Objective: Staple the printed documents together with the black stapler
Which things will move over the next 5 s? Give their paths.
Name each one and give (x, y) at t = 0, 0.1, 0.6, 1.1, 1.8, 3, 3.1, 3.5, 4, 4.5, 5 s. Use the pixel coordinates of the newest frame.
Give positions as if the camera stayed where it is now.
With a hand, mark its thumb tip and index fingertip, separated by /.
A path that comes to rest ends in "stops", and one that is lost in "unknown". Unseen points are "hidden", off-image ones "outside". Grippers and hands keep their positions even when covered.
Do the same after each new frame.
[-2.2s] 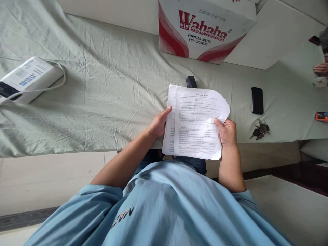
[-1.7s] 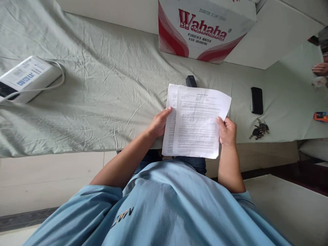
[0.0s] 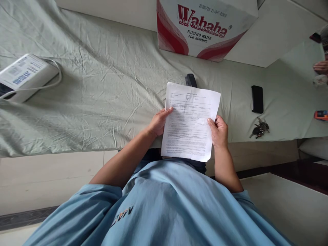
stack of printed documents: (190, 122) (189, 119) (198, 110) (207, 116) (207, 123) (214, 124) (214, 125) (213, 125) (213, 123) (212, 123) (213, 127)
left hand: (173, 107)/(176, 110) (172, 106)/(176, 109) (176, 105)/(181, 105) (169, 112)/(170, 96) (190, 105)/(184, 111) unknown
right hand: (208, 118)/(208, 118) (210, 121)/(212, 118) (203, 155)/(197, 146) (220, 137)/(222, 130) (221, 142)/(220, 135) (213, 145)/(215, 138) (212, 146)/(213, 139) (211, 147)/(212, 140) (210, 144)/(213, 136) (208, 145)/(210, 136) (210, 149)/(210, 141)

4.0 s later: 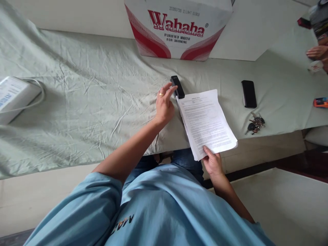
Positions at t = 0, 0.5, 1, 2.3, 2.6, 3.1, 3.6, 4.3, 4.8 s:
stack of printed documents: (206, 123) (204, 123) (206, 128) (183, 135) (181, 127) (183, 130) (195, 126) (182, 130) (183, 130)
black stapler: (177, 87) (179, 88) (179, 88) (148, 99) stops
left hand: (170, 102)/(179, 91) (173, 102)/(185, 96) (181, 89)/(175, 88) (167, 130)/(167, 129) (157, 123)/(163, 124) (155, 120)/(161, 121) (153, 118)/(163, 120) (159, 124)/(163, 121) (156, 120)/(162, 121)
right hand: (204, 146)/(208, 137) (201, 147)/(205, 137) (204, 151)/(205, 142) (216, 140)/(209, 128) (195, 127)/(196, 121) (199, 129)/(198, 127) (221, 126)/(220, 123) (199, 126)/(197, 123) (199, 126)/(197, 123)

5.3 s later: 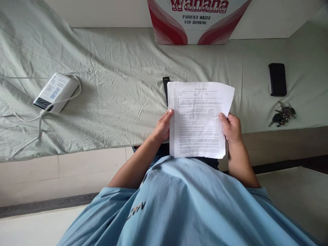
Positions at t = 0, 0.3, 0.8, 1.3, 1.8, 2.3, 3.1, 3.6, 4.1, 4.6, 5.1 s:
stack of printed documents: (198, 120) (208, 117) (199, 119) (197, 119) (196, 119) (192, 110) (203, 132) (214, 109) (208, 124) (206, 121) (208, 119)
left hand: (172, 108)/(178, 109) (172, 109)/(178, 109) (173, 108)/(179, 109) (171, 108)/(180, 107) (175, 110)/(179, 108) (169, 107)/(171, 108) (171, 119)/(173, 108) (177, 112)/(174, 112) (178, 116)/(178, 112) (158, 105)/(161, 98) (165, 106)/(168, 98)
right hand: (219, 114)/(216, 116) (234, 113)/(232, 112) (219, 112)/(217, 113) (214, 113)/(212, 115) (212, 113)/(211, 116) (220, 124)/(218, 116) (228, 133)/(223, 126) (228, 125)/(228, 117) (219, 142)/(219, 136) (215, 141)/(216, 135) (214, 140)/(217, 132)

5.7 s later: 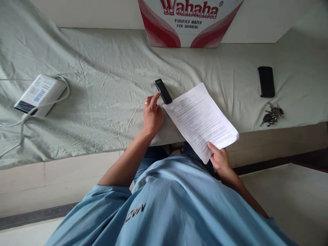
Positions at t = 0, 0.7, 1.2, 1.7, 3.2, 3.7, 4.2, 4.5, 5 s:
stack of printed documents: (201, 121) (201, 121) (207, 112) (190, 120) (197, 121) (193, 120) (192, 119) (200, 119) (193, 120)
left hand: (159, 108)/(163, 94) (163, 111)/(172, 99) (180, 121)/(183, 115) (179, 119)/(176, 115) (171, 115)/(174, 110) (162, 109)/(175, 109) (168, 113)/(172, 112) (168, 112)/(172, 112) (165, 110)/(171, 111)
right hand: (207, 142)/(209, 135) (205, 141)/(207, 134) (206, 142)/(208, 136) (224, 130)/(221, 119) (219, 120)/(219, 118) (212, 117)/(212, 116) (212, 116)/(211, 115) (225, 116)/(225, 120) (214, 116)/(214, 117)

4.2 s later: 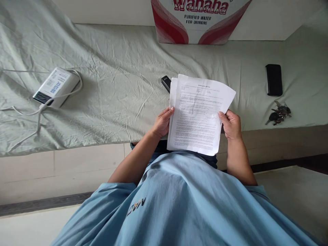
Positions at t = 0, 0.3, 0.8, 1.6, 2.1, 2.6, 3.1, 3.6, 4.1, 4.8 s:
stack of printed documents: (197, 115) (205, 115) (199, 116) (194, 115) (193, 115) (193, 115) (195, 116) (201, 119) (197, 119) (201, 117)
left hand: (175, 107)/(177, 107) (174, 107)/(178, 107) (171, 105)/(177, 107) (175, 108)/(179, 107) (176, 107)/(178, 108) (177, 108)/(179, 110) (175, 107)/(178, 110) (174, 105)/(181, 110) (172, 105)/(181, 108) (169, 103)/(179, 106)
right hand: (218, 112)/(216, 112) (230, 113)/(230, 117) (220, 112)/(219, 114) (213, 110)/(211, 113) (212, 110)/(211, 114) (213, 110)/(216, 113) (216, 112)/(217, 118) (222, 115)/(222, 118) (219, 114)/(220, 118) (222, 112)/(221, 113)

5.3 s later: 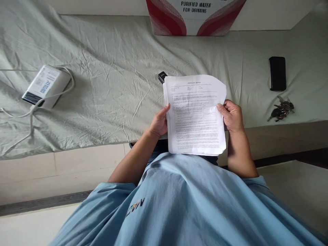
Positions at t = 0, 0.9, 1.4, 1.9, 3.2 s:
right hand: (216, 105)/(217, 107) (215, 105)/(217, 109) (222, 106)/(224, 110) (218, 106)/(221, 110) (213, 106)/(215, 110)

